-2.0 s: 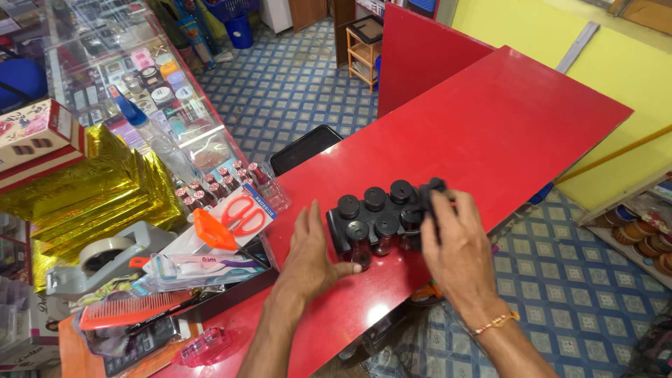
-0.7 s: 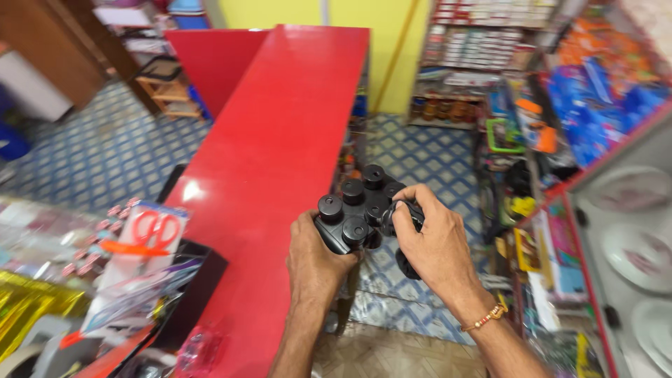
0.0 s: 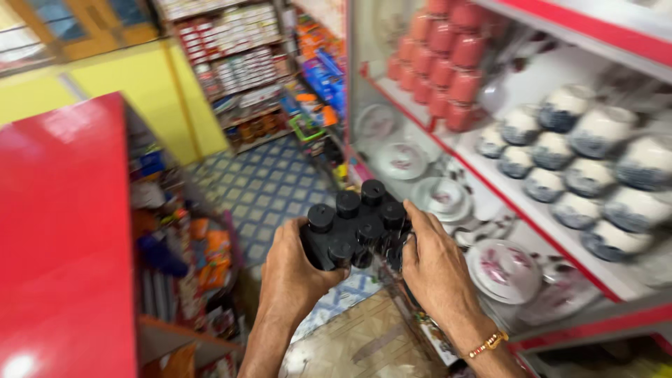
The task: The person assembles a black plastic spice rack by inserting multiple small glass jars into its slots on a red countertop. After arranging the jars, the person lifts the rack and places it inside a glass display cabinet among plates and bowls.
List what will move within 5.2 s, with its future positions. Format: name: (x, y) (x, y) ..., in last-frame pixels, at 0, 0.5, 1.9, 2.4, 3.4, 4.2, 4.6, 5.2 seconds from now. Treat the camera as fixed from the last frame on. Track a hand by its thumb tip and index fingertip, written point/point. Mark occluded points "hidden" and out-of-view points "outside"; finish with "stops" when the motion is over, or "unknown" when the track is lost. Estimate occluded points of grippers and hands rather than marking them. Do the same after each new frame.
black spice rack with glass jars: (353, 228) (449, 228) (501, 257) (476, 208) (459, 183) stops
black cloth: (404, 252) (502, 301) (508, 316) (489, 253) (481, 218) (491, 224) (470, 217) (489, 185)
left hand: (347, 273)/(307, 217) (414, 241)/(422, 187) (474, 240)/(475, 216) (456, 237)/(453, 209) (440, 222)/(451, 196) (448, 221)/(458, 198) (464, 210)/(469, 196) (468, 202)/(442, 178)
right hand: (410, 238)/(410, 198) (481, 275)/(509, 222) (521, 294)/(550, 283) (494, 233)/(515, 219) (478, 199)/(498, 187) (492, 200)/(515, 194) (462, 215)/(465, 203) (487, 188)/(486, 175)

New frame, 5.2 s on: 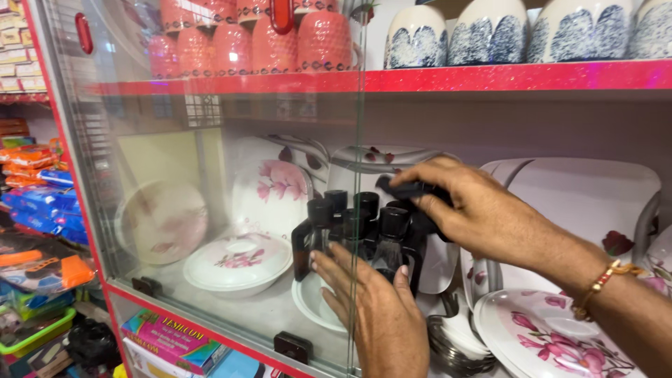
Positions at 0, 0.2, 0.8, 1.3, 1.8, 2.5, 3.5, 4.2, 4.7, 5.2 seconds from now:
black cloth: (420, 205) (410, 182) (468, 220) (500, 301) (514, 294) (635, 291) (579, 309) (537, 246) (549, 244) (508, 242)
left hand: (401, 268)/(329, 246) (402, 271)/(334, 244) (468, 335)/(434, 278) outside/(467, 335) outside/(449, 317) (634, 368)/(583, 324) (554, 333)/(542, 311) (465, 253)/(460, 233) (481, 259)/(465, 235) (522, 315)/(506, 270)
right hand: (421, 209)/(402, 194) (396, 199)/(378, 182) (473, 226)/(453, 213) (516, 304)/(500, 282) (530, 296)/(510, 275) outside/(654, 265) (629, 330)/(583, 291) (576, 263)/(546, 237) (579, 265)/(565, 230) (537, 272)/(514, 244)

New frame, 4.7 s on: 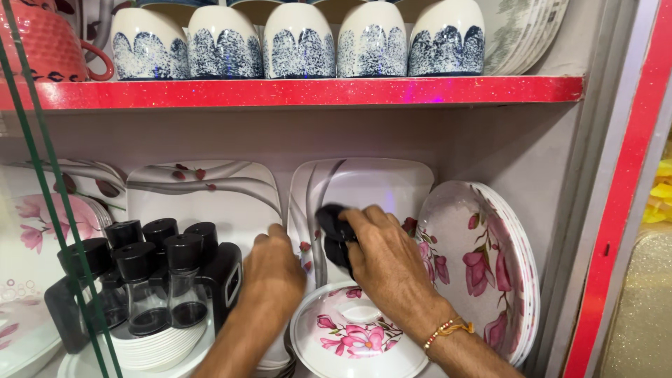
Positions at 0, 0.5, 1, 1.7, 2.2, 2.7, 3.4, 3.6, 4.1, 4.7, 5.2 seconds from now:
black cloth: (336, 235) (315, 238) (312, 225) (316, 232) (343, 243) (364, 227) (362, 267) (361, 271) (319, 257) (286, 279) (259, 241)
left hand: (295, 260)/(279, 240) (332, 302)/(319, 264) (343, 301)/(333, 274) (367, 321)/(360, 306) (368, 326)/(361, 308) (366, 325)/(349, 305) (358, 327)/(348, 312) (361, 326)/(354, 316) (312, 333)/(297, 304) outside/(268, 348) (216, 324)/(200, 308)
right hand: (358, 248)/(346, 221) (340, 261)/(321, 239) (342, 245)/(317, 224) (340, 238)/(322, 226) (363, 255)/(348, 245) (385, 248)/(370, 224) (380, 285)/(366, 261) (379, 290)/(366, 263) (337, 271)/(327, 241) (299, 287)/(290, 260) (253, 225)/(263, 199)

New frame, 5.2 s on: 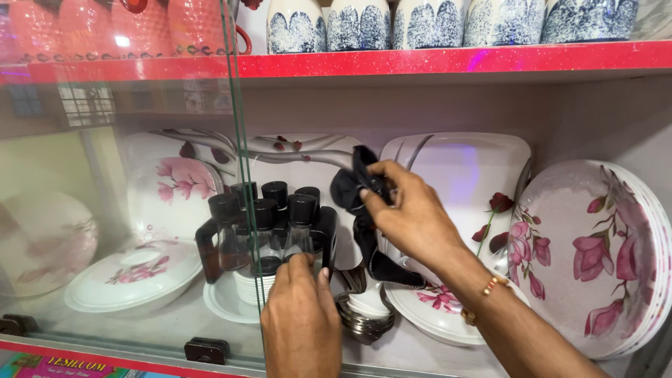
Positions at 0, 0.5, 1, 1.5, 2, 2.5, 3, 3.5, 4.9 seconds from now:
black cloth: (363, 205) (344, 238) (349, 236) (338, 228) (331, 230) (325, 231) (345, 243) (309, 181) (275, 167)
left hand: (324, 273)/(309, 259) (330, 268)/(320, 267) (330, 270)/(321, 267) (331, 270)/(320, 267) (334, 269)/(320, 267) (331, 269)/(319, 266) (331, 270)/(322, 262) (333, 267)/(323, 260) (334, 271)/(329, 266)
right hand: (361, 189)/(366, 167) (336, 222)/(332, 196) (347, 223)/(342, 199) (341, 215)/(333, 195) (347, 232)/(335, 215) (348, 245)/(337, 227) (346, 243)/(348, 227) (287, 181)/(298, 176) (287, 193)/(290, 186)

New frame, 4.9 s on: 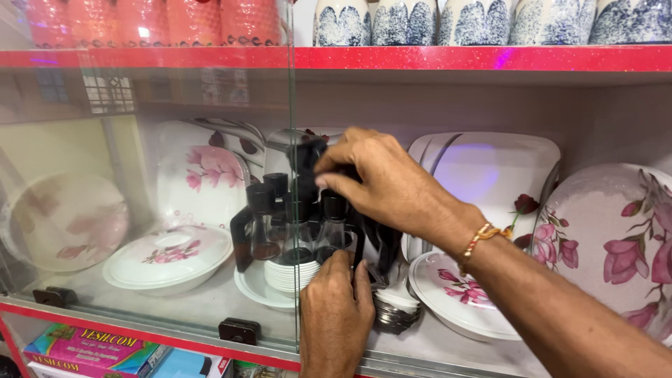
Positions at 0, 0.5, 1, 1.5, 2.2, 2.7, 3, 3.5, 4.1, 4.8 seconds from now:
black cloth: (311, 160) (284, 177) (264, 156) (244, 177) (269, 182) (397, 181) (416, 188) (348, 342) (379, 360) (316, 335)
left hand: (361, 264)/(355, 259) (362, 268)/(354, 270) (361, 269)/(355, 261) (363, 266)/(357, 265) (362, 269)/(359, 269) (365, 273)/(347, 249) (362, 273)/(334, 223) (362, 372)/(352, 338) outside/(372, 372) (298, 331)/(299, 337)
right hand: (323, 185)/(323, 180) (283, 214)/(306, 201) (257, 164)/(291, 181) (258, 203)/(250, 178) (286, 205)/(277, 183) (422, 145)/(419, 140) (459, 178)/(456, 165) (450, 329)/(428, 328) (451, 312)/(430, 315) (343, 365)/(324, 319)

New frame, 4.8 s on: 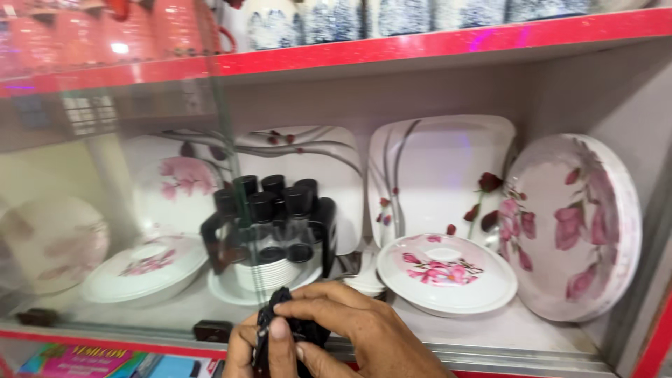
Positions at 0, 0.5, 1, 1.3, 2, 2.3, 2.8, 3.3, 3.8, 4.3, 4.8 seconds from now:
black cloth: (289, 328) (240, 329) (238, 330) (234, 311) (264, 311) (285, 307) (388, 246) (394, 209) (452, 68) (529, 65) (448, 253)
sliding glass door with red handle: (105, 100) (105, 100) (105, 100) (105, 100) (73, 88) (102, 80) (282, 46) (294, 46) (271, 26) (357, 6) (404, 78)
left hand: (277, 326)/(280, 331) (215, 321)/(197, 325) (197, 313)/(197, 312) (215, 285)/(212, 290) (260, 296)/(256, 291) (283, 292)/(276, 281) (357, 234)/(343, 211) (383, 180)/(380, 148) (429, 4)/outside outside (426, 248)/(432, 239)
right hand: (304, 351)/(285, 310) (238, 261)/(251, 245) (258, 251)/(275, 257) (258, 246)/(274, 248) (246, 221)/(237, 223) (291, 221)/(283, 222) (493, 195)/(537, 133) (421, 189)/(407, 160) outside (585, 3)/outside (464, 277)/(419, 231)

